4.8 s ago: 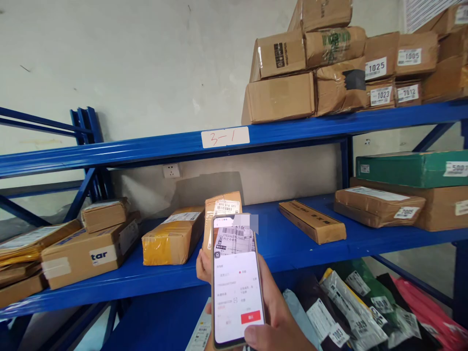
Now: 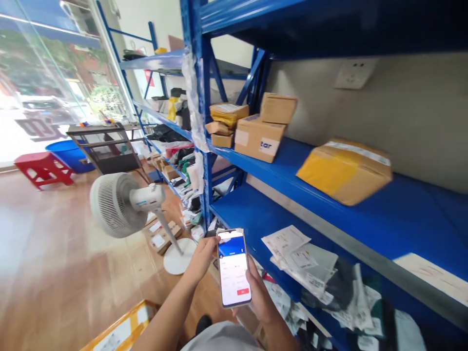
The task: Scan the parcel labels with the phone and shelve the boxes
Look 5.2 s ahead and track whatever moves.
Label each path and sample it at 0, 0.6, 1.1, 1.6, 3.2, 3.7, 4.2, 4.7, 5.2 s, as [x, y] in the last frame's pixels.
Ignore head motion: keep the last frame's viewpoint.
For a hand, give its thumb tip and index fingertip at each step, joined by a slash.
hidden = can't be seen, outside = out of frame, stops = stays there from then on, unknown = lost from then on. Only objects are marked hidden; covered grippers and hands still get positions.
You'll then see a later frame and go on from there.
smartphone: [233, 267] [180, 261] [184, 245] [184, 243] [187, 243] [181, 239] [182, 238] stops
left hand: [220, 236]/[222, 250] [167, 238]/[169, 253] [172, 260]/[178, 232] [181, 271]/[174, 232] [178, 270]/[180, 231] [173, 252]/[174, 227] [168, 231]/[178, 225] [174, 233]/[182, 224] [168, 234]/[181, 225]

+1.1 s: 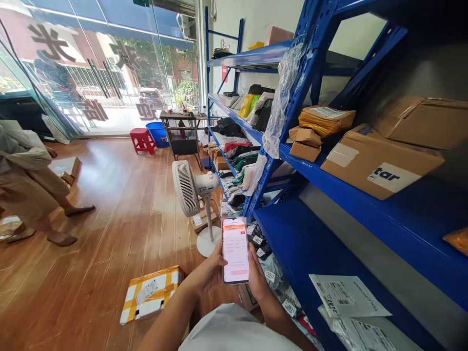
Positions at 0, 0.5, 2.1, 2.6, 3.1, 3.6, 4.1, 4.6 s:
smartphone: [235, 251] [236, 248] [238, 249] [233, 242] [234, 241] [238, 242] [235, 240] [173, 260]
left hand: [227, 265]/[232, 233] [230, 278]/[226, 231] [227, 274]/[232, 232] [226, 254]/[228, 226] [225, 230]/[231, 225] [230, 235]/[235, 226] [225, 234]/[234, 227] unknown
right hand: [249, 252]/[243, 239] [249, 248]/[241, 236] [246, 231]/[239, 232] unknown

